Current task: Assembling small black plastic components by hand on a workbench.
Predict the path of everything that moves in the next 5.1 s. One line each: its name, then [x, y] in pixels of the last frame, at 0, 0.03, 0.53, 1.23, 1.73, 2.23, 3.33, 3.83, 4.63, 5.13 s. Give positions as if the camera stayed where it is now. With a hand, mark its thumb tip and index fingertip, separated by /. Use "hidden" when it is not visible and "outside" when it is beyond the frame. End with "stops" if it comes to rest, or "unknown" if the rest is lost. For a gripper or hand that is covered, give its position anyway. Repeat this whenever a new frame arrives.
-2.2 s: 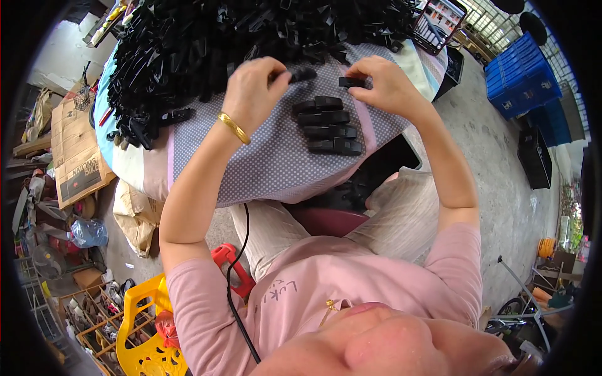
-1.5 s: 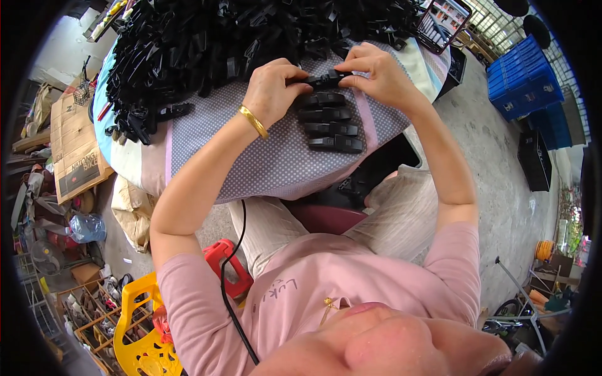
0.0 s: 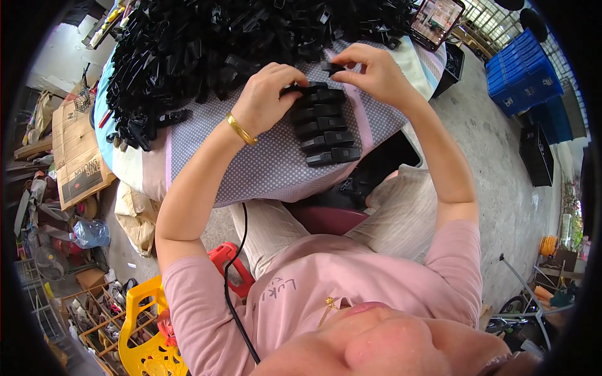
long black plastic buckle part: [303, 88] [304, 87] [283, 87] [292, 87] [301, 97] [301, 97] [301, 97] [301, 97] hidden hidden
small black plastic clip: [333, 68] [331, 71] [331, 93] [320, 81] [320, 90] [320, 90] [320, 90] hidden hidden hidden
long black plastic buckle part: hidden hidden hidden hidden hidden [268, 59] [293, 75] [282, 80] [294, 85] [296, 86]
small black plastic clip: hidden hidden hidden hidden hidden [314, 59] [335, 75] [297, 79] [322, 76] [313, 81]
left hand: [297, 94]/[298, 84] [296, 92]/[295, 81] [288, 88]/[288, 74] [291, 93]/[286, 83] [283, 87]/[282, 71] [264, 68]/[264, 57] [294, 83]/[292, 64] [283, 78]/[287, 69] [289, 95]/[282, 83] [295, 94]/[288, 83]
right hand: [338, 80]/[336, 64] [334, 82]/[331, 66] [333, 100]/[326, 87] [330, 87]/[327, 73] [316, 78]/[312, 66] [319, 65]/[311, 51] [339, 86]/[336, 69] [306, 84]/[305, 71] [328, 82]/[327, 69] [318, 87]/[316, 72]

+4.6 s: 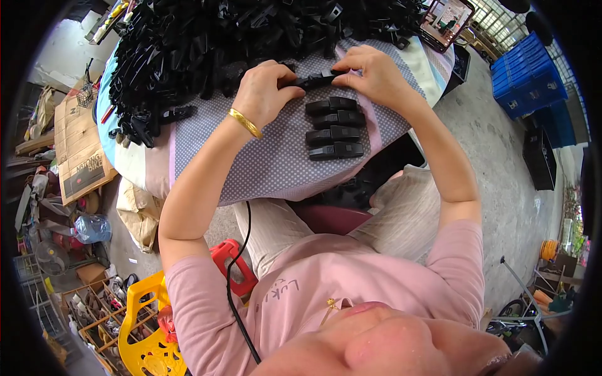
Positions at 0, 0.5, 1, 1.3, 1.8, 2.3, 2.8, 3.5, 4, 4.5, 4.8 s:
long black plastic buckle part: [305, 83] [307, 84] [364, 101] stops
small black plastic clip: [334, 74] [325, 79] [382, 114] stops
long black plastic buckle part: hidden hidden [241, 71] [283, 75] [292, 82] [304, 77] [319, 95] [315, 78] [315, 95] [314, 99] hidden
small black plastic clip: hidden hidden [330, 51] [341, 61] [341, 73] [326, 72] [342, 87] [334, 69] [334, 92] hidden hidden
long black plastic buckle part: hidden hidden hidden hidden hidden hidden hidden hidden hidden [233, 58] [297, 67]
small black plastic clip: hidden hidden hidden hidden hidden hidden [297, 68] [297, 68] [297, 68] [298, 77] [323, 91]
left hand: [297, 92]/[290, 80] [303, 92]/[296, 81] [243, 76]/[235, 63] [286, 87]/[266, 82] [279, 84]/[288, 70] [300, 87]/[296, 74] [304, 99]/[301, 89] [304, 84]/[298, 75] [289, 89]/[284, 77] [228, 68]/[223, 56] [292, 81]/[288, 61]
right hand: [337, 81]/[336, 67] [327, 86]/[325, 70] [330, 62]/[325, 43] [330, 66]/[327, 53] [336, 77]/[331, 66] [327, 78]/[323, 64] [348, 92]/[340, 77] [339, 78]/[333, 63] [328, 97]/[323, 86] [300, 83]/[296, 68] [329, 102]/[321, 87]

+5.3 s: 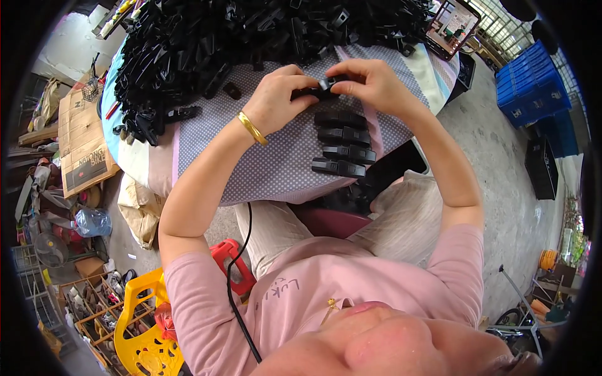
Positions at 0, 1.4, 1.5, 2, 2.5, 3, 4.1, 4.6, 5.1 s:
assembled black plastic buckle: [338, 167] [344, 184] [346, 187] [378, 221] hidden hidden hidden hidden hidden
black cable: [231, 264] [231, 264] [231, 264] [231, 264] [231, 264] [231, 264] [245, 241] [219, 247] [208, 251]
left hand: [312, 102]/[316, 85] [223, 150]/[215, 127] [220, 147]/[214, 125] [216, 146]/[211, 126] [214, 144]/[213, 126] [216, 146]/[210, 133] [267, 208]/[269, 195] [231, 207]/[230, 184] [217, 227]/[226, 199]
right hand: [334, 88]/[326, 78] [305, 156]/[295, 108] [306, 164]/[298, 113] [363, 186]/[350, 151] [355, 204]/[355, 194] [259, 176]/[261, 178] [304, 139]/[295, 143] [318, 129]/[314, 125] [336, 123]/[336, 110]

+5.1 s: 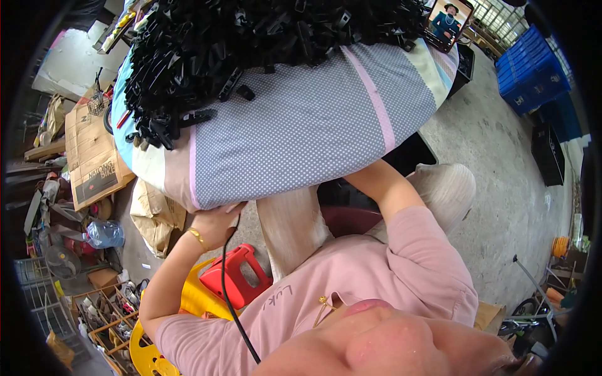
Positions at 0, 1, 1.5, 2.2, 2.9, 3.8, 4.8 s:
long black plastic buckle part: hidden hidden hidden hidden [316, 78] [334, 105] [341, 106]
small black plastic clip: hidden hidden hidden hidden [354, 64] [370, 80] [365, 97]
black cable: [225, 254] [242, 285] [245, 261] stops
left hand: [234, 229]/[241, 201] [237, 236]/[234, 225] [170, 149]/[155, 131] [299, 86]/[286, 60] [308, 89]/[305, 78] [323, 103]/[334, 90] [333, 116]/[325, 106]
right hand: [342, 120]/[342, 108] [348, 224]/[327, 209] [307, 90]/[293, 72] [339, 72]/[332, 49] [371, 74]/[362, 64] [374, 91]/[369, 76] [370, 106]/[364, 91]

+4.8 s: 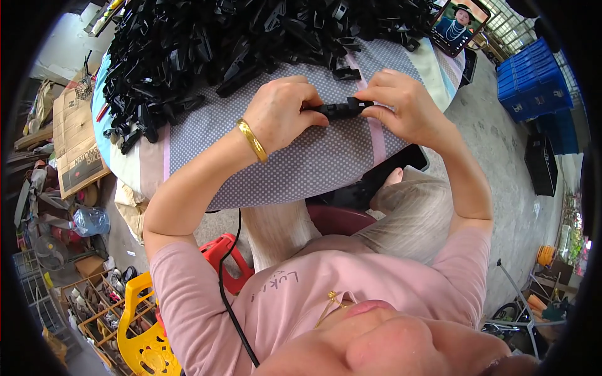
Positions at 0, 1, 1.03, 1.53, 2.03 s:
long black plastic buckle part: [332, 111] [327, 127] stops
small black plastic clip: [360, 104] [353, 124] stops
long black plastic buckle part: hidden [248, 44] [248, 44] [309, 99] [322, 100]
small black plastic clip: [346, 74] [345, 82] [344, 84] [373, 95] [351, 96]
left hand: [322, 122]/[313, 109] [243, 75]/[245, 67] [246, 75]/[249, 68] [306, 105]/[301, 79] [312, 108]/[308, 94]
right hand: [365, 114]/[359, 97] [348, 92]/[342, 67] [348, 93]/[340, 68] [375, 102]/[373, 86] [356, 106]/[351, 88]

